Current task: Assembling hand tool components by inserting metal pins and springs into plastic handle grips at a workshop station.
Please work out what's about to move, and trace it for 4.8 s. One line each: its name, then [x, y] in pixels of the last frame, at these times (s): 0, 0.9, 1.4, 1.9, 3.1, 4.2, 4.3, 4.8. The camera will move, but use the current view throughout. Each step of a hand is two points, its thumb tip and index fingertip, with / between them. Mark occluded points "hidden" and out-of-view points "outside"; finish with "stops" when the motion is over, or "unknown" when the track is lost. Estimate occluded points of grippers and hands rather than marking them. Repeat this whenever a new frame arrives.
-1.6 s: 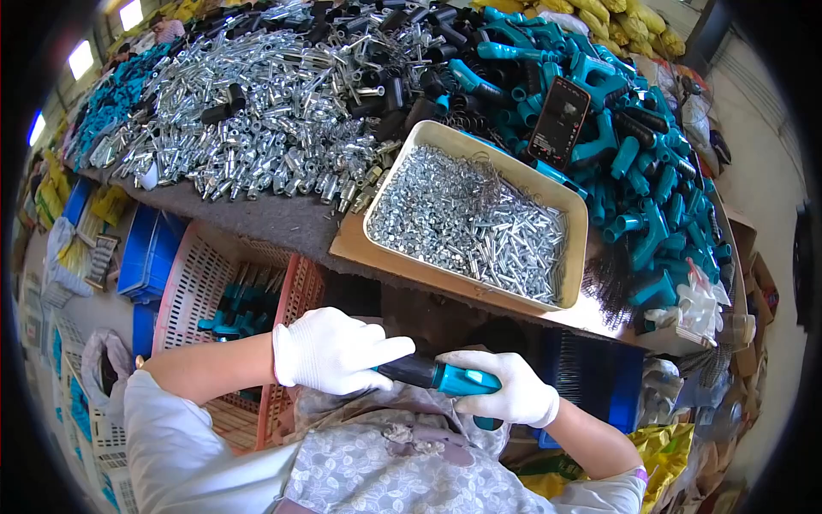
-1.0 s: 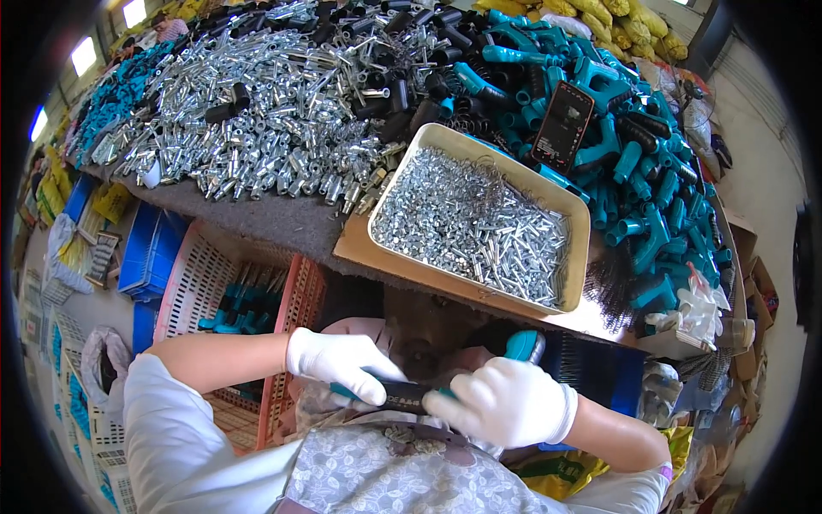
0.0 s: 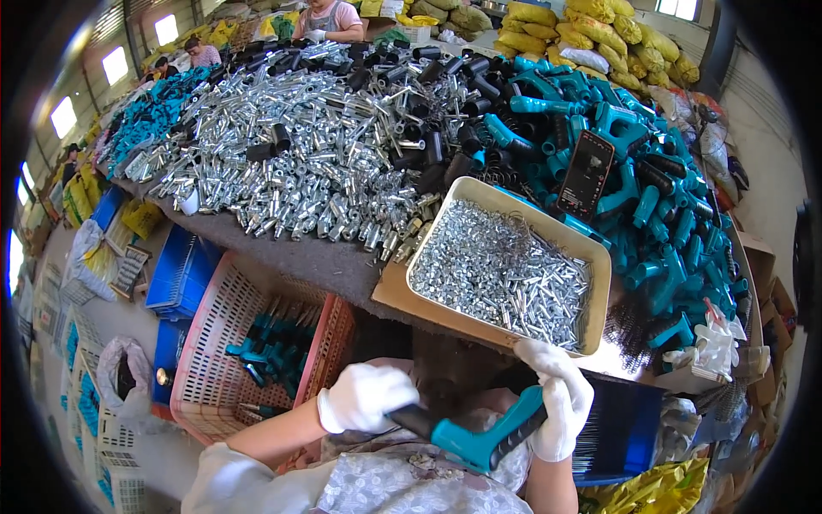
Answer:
teal and black pistol-grip tool: [460, 439] [455, 433] [450, 405] [452, 394] [467, 407] [471, 408] [471, 411] [487, 398]
silver metal nozzle tip: hidden hidden hidden hidden [431, 381] [416, 372] [435, 391] [466, 361]
left hand: [405, 413]/[411, 396] [406, 412]/[400, 398] [413, 417]/[420, 402] [396, 258]/[399, 249] [416, 392]/[435, 370] [414, 385]/[423, 355] [413, 391]/[426, 384] [411, 399]/[418, 384]
right hand: [550, 385]/[529, 365] [533, 395]/[517, 379] [425, 412]/[441, 380] [435, 406]/[441, 368] [443, 410]/[447, 377] [447, 412]/[451, 381] [445, 416]/[448, 384] [473, 410]/[473, 380]

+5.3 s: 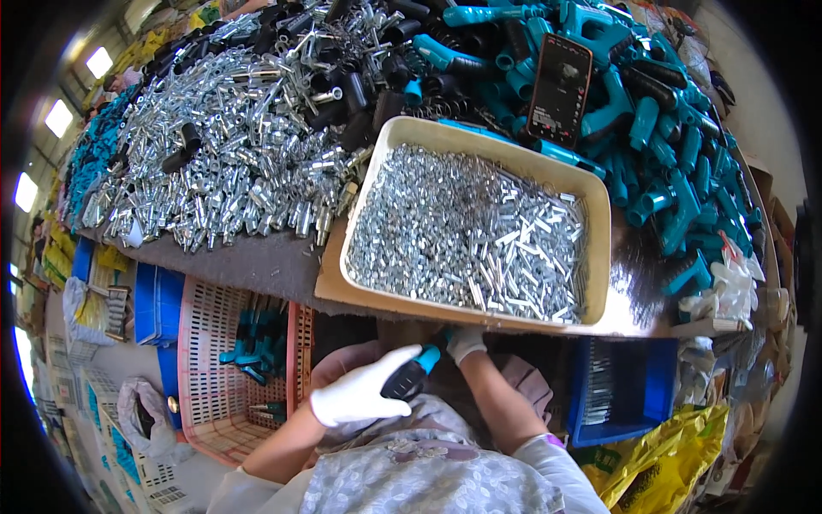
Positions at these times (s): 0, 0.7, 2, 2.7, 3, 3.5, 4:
teal and black pistol-grip tool: [414, 373] [431, 376] hidden [189, 340] [248, 339] hidden hidden
left hand: [396, 407]/[397, 350] [430, 387]/[428, 355] [450, 375]/[444, 371] [183, 379]/[177, 354] [266, 343]/[259, 335] [270, 324]/[276, 313] [357, 180]/[361, 170]
right hand: [428, 325]/[426, 317] [422, 336]/[422, 327] [436, 333]/[440, 331] [487, 339]/[474, 336] [481, 347]/[469, 345] [455, 376]/[436, 365] [386, 392]/[371, 383]

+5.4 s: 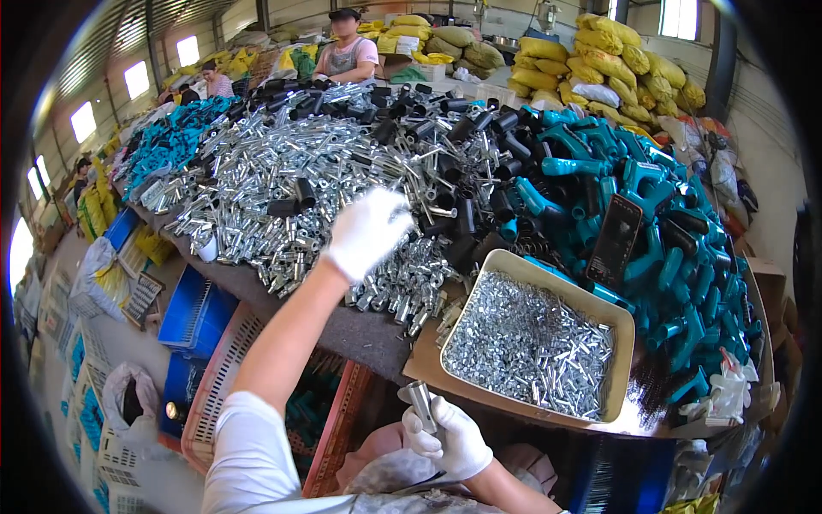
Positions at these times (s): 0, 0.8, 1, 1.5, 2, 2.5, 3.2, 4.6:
silver cylindrical metal sleeve: [421, 405] [459, 437] [456, 439] [428, 428] [400, 416] [373, 403] [334, 395] [480, 463]
slotted metal inner tube: [401, 209] [426, 395] [444, 417] hidden hidden hidden hidden [461, 465]
dark coil spring: hidden hidden hidden hidden [378, 329] [405, 409] [441, 416] [492, 460]
dark coil spring: hidden hidden hidden hidden [380, 328] [425, 413] hidden hidden
left hand: [411, 231]/[402, 219] [442, 419]/[447, 392] [462, 450]/[469, 425] [378, 303]/[364, 282] [389, 340]/[380, 324] [392, 418]/[391, 399] [369, 332]/[360, 309] [465, 475]/[464, 457]
right hand: [448, 393]/[402, 392] [458, 446]/[446, 422] [480, 449]/[439, 440] [456, 440]/[430, 435] [459, 423]/[436, 415] [455, 418]/[427, 405] [474, 439]/[456, 418] [599, 480]/[598, 477]

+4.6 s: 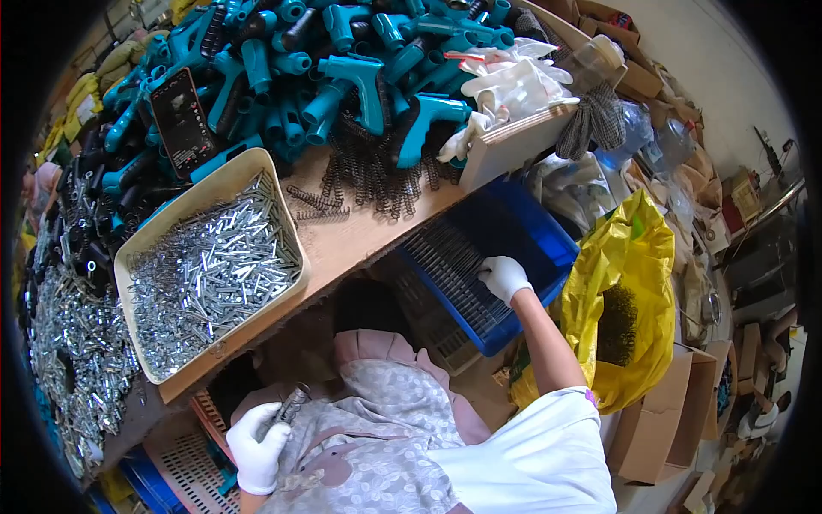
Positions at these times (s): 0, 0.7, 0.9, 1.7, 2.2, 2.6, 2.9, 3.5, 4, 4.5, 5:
silver cylindrical metal sleeve: [294, 402] [308, 408] [305, 413] [254, 397] [236, 405] [237, 412] [224, 408] [245, 426] [219, 428] [238, 440] [238, 431]
slotted metal inner tube: [279, 420] [292, 423] [286, 431] [251, 433] [236, 442] [239, 449] [227, 444] [239, 460] [218, 461] [235, 472] [233, 461]
dark coil spring: [303, 388] [317, 393] [306, 391] [253, 377] [234, 384] [236, 392] [221, 388] [248, 409] [218, 411] [239, 423] [240, 412]
long steel pin: hidden hidden hidden [281, 407] [286, 414] [283, 423] [275, 425] [278, 435] [297, 395] [219, 390] [239, 386]
left hand: [287, 426]/[278, 409] [298, 431]/[288, 411] [303, 432]/[292, 411] [272, 437]/[241, 409] [252, 439]/[223, 416] [255, 448]/[226, 424] [243, 440]/[217, 417] [258, 457]/[229, 435] [232, 459]/[214, 438] [251, 469]/[224, 446] [249, 461]/[226, 436]
right hand: [480, 277]/[479, 273] [494, 318]/[493, 318] [496, 314]/[497, 313] [289, 405]/[285, 390] [291, 423]/[281, 408] [285, 430]/[274, 408] [284, 437]/[274, 417] [281, 431]/[281, 427] [308, 384]/[310, 382] [228, 392]/[231, 384] [251, 386]/[252, 379]

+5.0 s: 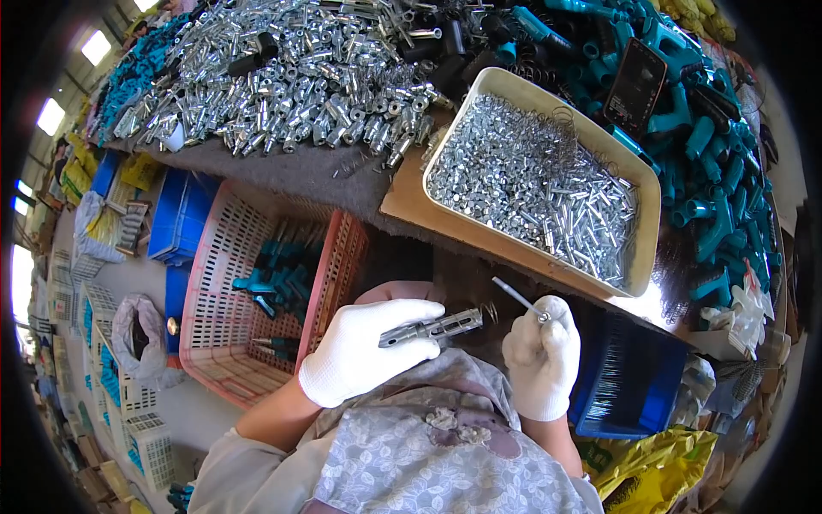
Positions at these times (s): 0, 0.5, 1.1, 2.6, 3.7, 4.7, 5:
silver cylindrical metal sleeve: [459, 323] [453, 343] [468, 355] [489, 354] [496, 359] [485, 351] [482, 352]
slotted metal inner tube: [406, 334] [399, 346] [418, 354] [430, 359] [433, 363] [428, 351] [426, 352]
dark coil spring: [488, 315] [480, 342] [495, 356] [510, 356] [516, 362] [507, 352] [504, 352]
long steel pin: [524, 302] [528, 343] [513, 354] [528, 362] [531, 354] [521, 344] [518, 346]
left hand: [430, 353]/[431, 310] [421, 361]/[436, 329] [436, 372]/[454, 341] [447, 374]/[462, 347] [446, 381]/[462, 352] [444, 370]/[457, 341] [444, 370]/[455, 339]
right hand: [553, 321]/[539, 310] [541, 351]/[542, 342] [513, 363]/[514, 347] [509, 374]/[523, 352] [561, 356]/[514, 330] [541, 334]/[504, 323] [539, 331]/[500, 323]

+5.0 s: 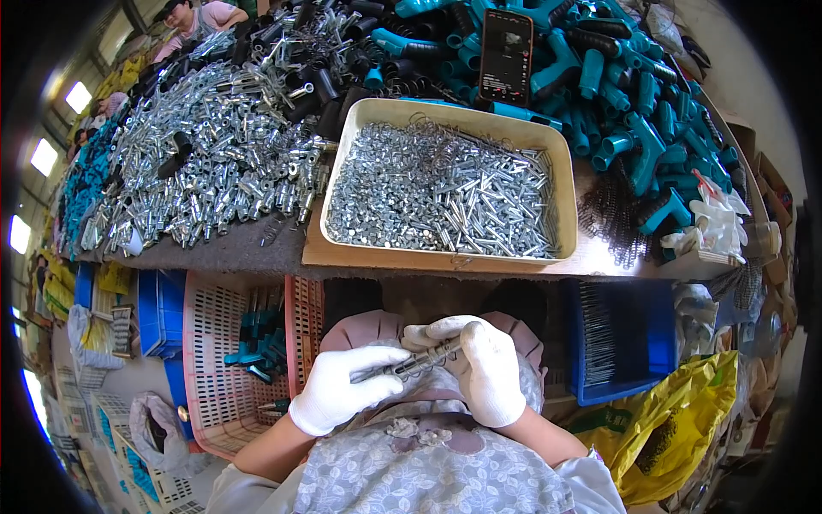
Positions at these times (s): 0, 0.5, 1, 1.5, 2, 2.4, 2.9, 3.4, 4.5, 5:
silver cylindrical metal sleeve: [424, 361] [432, 379] [432, 379] [432, 369] [428, 362] [428, 366] [419, 357] [411, 356] [404, 353] [354, 309]
slotted metal inner tube: [376, 374] [409, 386] [412, 385] [406, 381] [400, 376] [383, 386] [372, 380] [372, 375] [362, 370] [338, 348]
dark coil spring: [446, 355] [453, 377] [453, 377] [452, 365] [447, 358] [452, 362] [442, 349] [430, 347] [425, 344] [365, 277]
long steel pin: [452, 346] [463, 367] [461, 367] [459, 354] [461, 347] [463, 348] [452, 335] [446, 333] stops
left hand: [397, 386]/[402, 355] [397, 405]/[405, 380] [399, 408]/[398, 387] [399, 399]/[408, 372] [395, 393]/[398, 364] [400, 400]/[399, 366] [397, 391]/[395, 357] [398, 386]/[392, 351] [385, 380]/[382, 345] [365, 359]/[356, 318]
right hand: [466, 326]/[431, 329] [482, 364]/[430, 347] [482, 366]/[433, 348] [478, 337]/[436, 341] [493, 342]/[439, 298] [493, 349]/[451, 296] [468, 329]/[450, 316] [472, 323]/[457, 314] [483, 310]/[464, 299] [488, 314]/[470, 300]

